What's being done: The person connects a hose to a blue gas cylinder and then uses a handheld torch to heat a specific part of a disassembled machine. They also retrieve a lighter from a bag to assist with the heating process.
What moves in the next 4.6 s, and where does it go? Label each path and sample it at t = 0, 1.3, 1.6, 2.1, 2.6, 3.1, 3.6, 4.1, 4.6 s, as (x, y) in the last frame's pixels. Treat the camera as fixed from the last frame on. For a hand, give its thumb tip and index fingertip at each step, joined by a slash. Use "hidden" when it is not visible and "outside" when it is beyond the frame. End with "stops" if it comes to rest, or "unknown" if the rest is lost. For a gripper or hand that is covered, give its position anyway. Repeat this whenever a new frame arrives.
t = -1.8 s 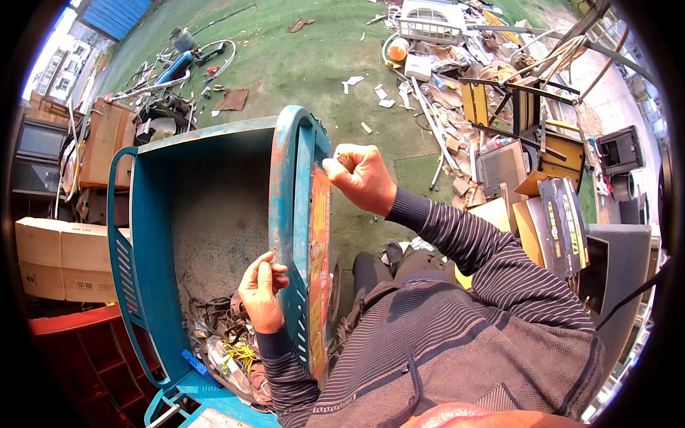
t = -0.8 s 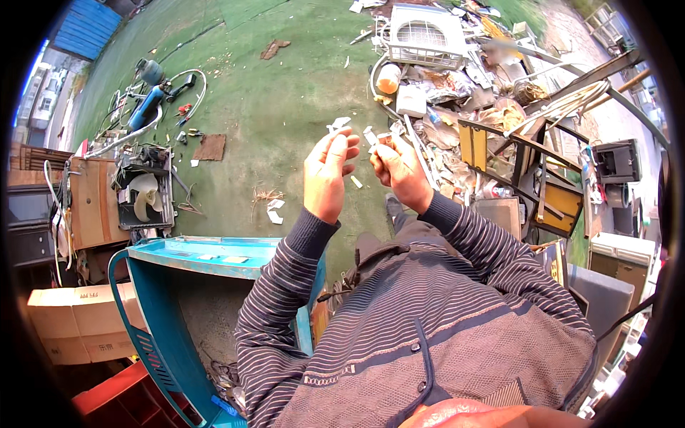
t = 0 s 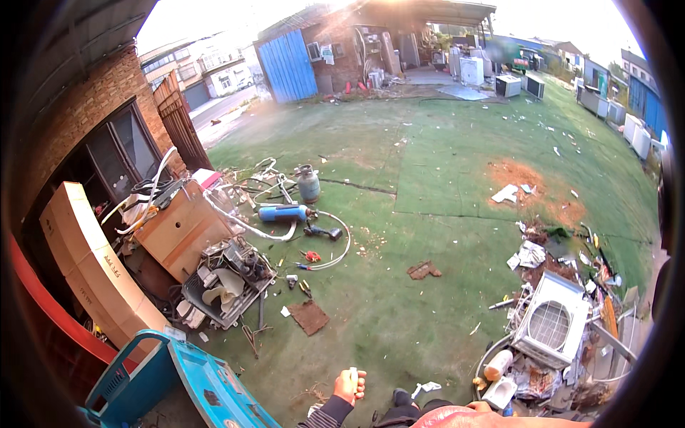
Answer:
yellow lighter: (353, 379) (303, 216) (305, 282) (292, 270) (291, 259) (286, 264) (274, 267) (271, 273) (276, 277)
blue-handled gas torch with hoses: (276, 267) (276, 267) (276, 267) (305, 262) (291, 254) (289, 263) (287, 265) stops
left hand: (352, 369)/(365, 373) (290, 210)/(293, 214) (299, 275)/(301, 275) (290, 265)/(292, 265) (291, 254)/(287, 254) (287, 261)/(284, 261) (275, 266)/(276, 268) (271, 274)/(276, 276) (276, 275)/(281, 276)
right hand: (460, 409)/(462, 410) (337, 233)/(341, 234) (312, 260)/(314, 258) (310, 265)/(309, 260) (293, 253)/(295, 255) (291, 262)/(291, 265) (289, 263)/(289, 268) stops

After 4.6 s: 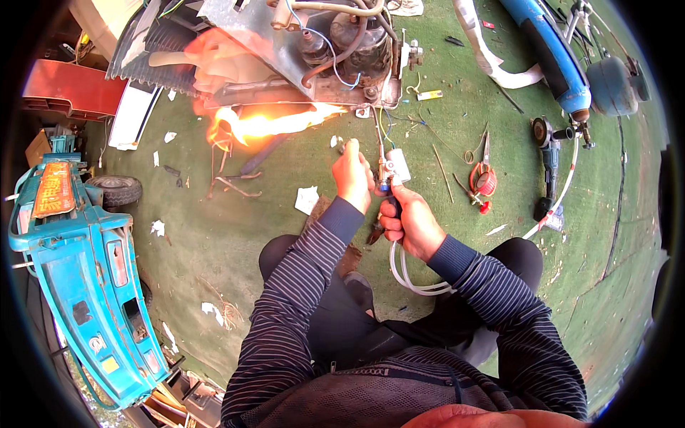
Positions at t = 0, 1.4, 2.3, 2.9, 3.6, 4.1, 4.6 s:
yellow lighter: (342, 149) (384, 177) (434, 214) (430, 216) (425, 219) stops
blue-handled gas torch with hoses: (385, 179) (402, 172) (533, 123) (503, 87) (408, 64) stops
thin brazing rod: (443, 173) (443, 173) (443, 173) (425, 140) (393, 90) (384, 75) (376, 62)
left hand: (353, 141)/(357, 160) (401, 168)/(395, 161) (439, 215)/(425, 209) (441, 188)/(434, 191) (408, 125)/(406, 126) (399, 107)/(397, 109) (388, 96)/(389, 99)
right hand: (394, 184)/(379, 193) (397, 184)/(392, 192) (537, 124)/(524, 126) (498, 95)/(487, 98) (410, 70)/(404, 78) (412, 71)/(415, 82) (412, 73)/(412, 83)

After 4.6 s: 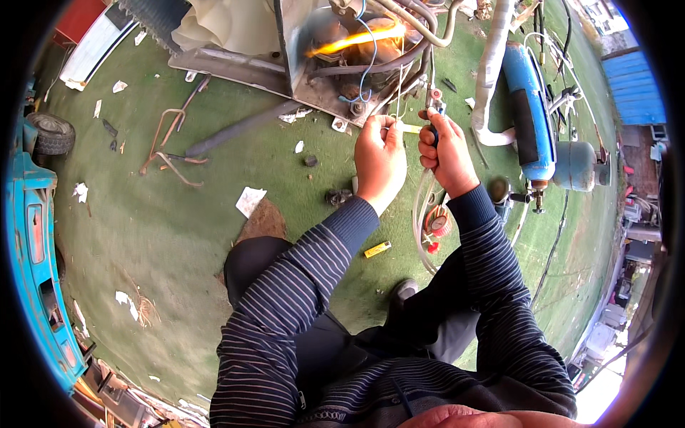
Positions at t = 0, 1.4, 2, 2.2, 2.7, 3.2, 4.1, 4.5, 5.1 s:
left hand: (397, 123)/(395, 127) (397, 115)/(400, 121) (397, 117)/(400, 124) (396, 117)/(399, 124) (396, 116)/(399, 124) (398, 113)/(401, 121) (399, 111)/(402, 118) stops

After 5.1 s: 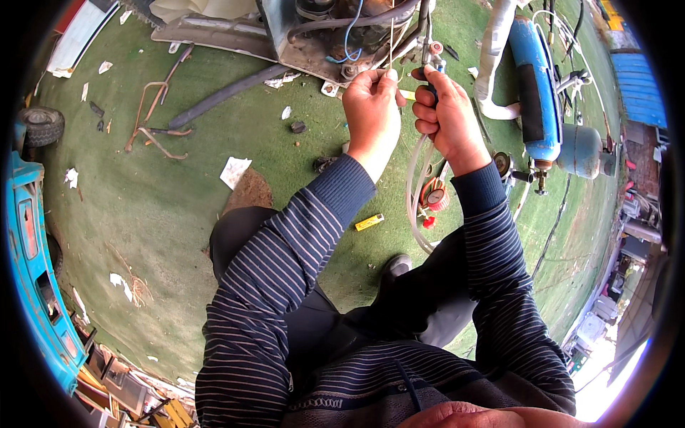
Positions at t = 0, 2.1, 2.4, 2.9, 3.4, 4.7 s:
blue-handled gas torch with hoses: (431, 60) (431, 59) (432, 58) (432, 58) (432, 58) (521, 97)
thin brazing rod: (392, 42) (391, 39) (389, 39) (387, 38) (385, 38) (398, 54)
left hand: (393, 71)/(397, 79) (391, 68)/(395, 74) (389, 65)/(392, 72) (387, 64)/(392, 72) (387, 64)/(391, 70) (396, 100)/(398, 106)
right hand: (429, 69)/(417, 77) (430, 69)/(420, 79) (430, 70)/(419, 78) (431, 69)/(419, 78) (431, 70)/(419, 79) (517, 109)/(502, 99)

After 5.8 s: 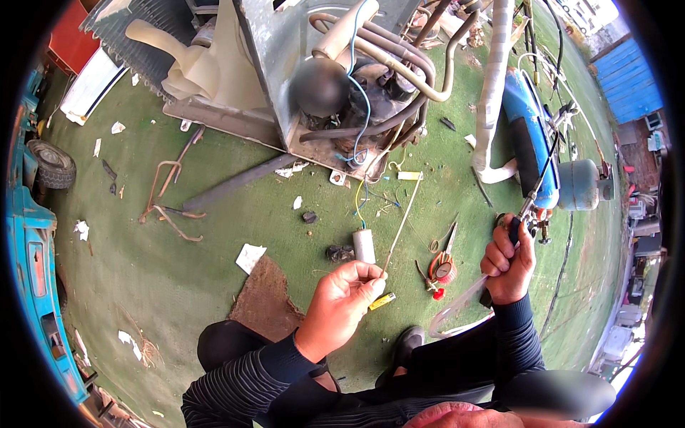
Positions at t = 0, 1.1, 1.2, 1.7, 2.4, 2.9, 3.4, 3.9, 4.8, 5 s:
blue-handled gas torch with hoses: (526, 212) (525, 202) (530, 202) (513, 208) (457, 226) (377, 181) (374, 170) stops
thin brazing rod: (402, 223) (404, 211) (410, 221) (413, 192) (363, 153) (317, 116) (345, 98) (352, 108) (361, 104) (363, 105)
left hand: (380, 282)/(383, 279) (389, 264)/(387, 264) (394, 264)/(392, 264) (392, 246)/(388, 248) (335, 220)/(335, 224) (289, 166)/(291, 174) (314, 137)/(317, 137) (325, 136)/(326, 135) (333, 133)/(333, 131) (336, 133)/(336, 131)
right hand: (526, 223)/(509, 217) (526, 215)/(508, 209) (530, 216)/(513, 208) (511, 221)/(495, 218) (454, 234)/(439, 235) (365, 184)/(359, 191) (358, 175)/(354, 174) (359, 171)/(357, 164) (359, 169)/(355, 172) (360, 170)/(357, 173)

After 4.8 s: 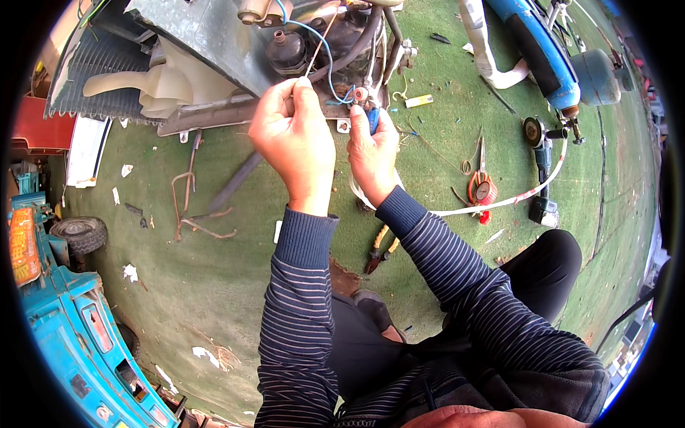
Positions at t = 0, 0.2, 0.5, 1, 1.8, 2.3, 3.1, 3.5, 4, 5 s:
left hand: (305, 82)/(305, 80) (307, 80)/(307, 79) (309, 81)/(309, 80) (308, 78)/(313, 79) (315, 71)/(315, 71) (313, 69)/(314, 70) (313, 66)/(320, 70) (313, 65)/(321, 65) (307, 57)/(311, 58) (306, 57)/(311, 58)
right hand: (355, 109)/(352, 113) (355, 109)/(354, 114) (356, 110)/(355, 114) (356, 109)/(356, 109) (356, 109)/(357, 110) (357, 106)/(358, 103) (357, 104)/(359, 104) (357, 106)/(361, 94) (361, 108)/(362, 98) (359, 105)/(363, 102)

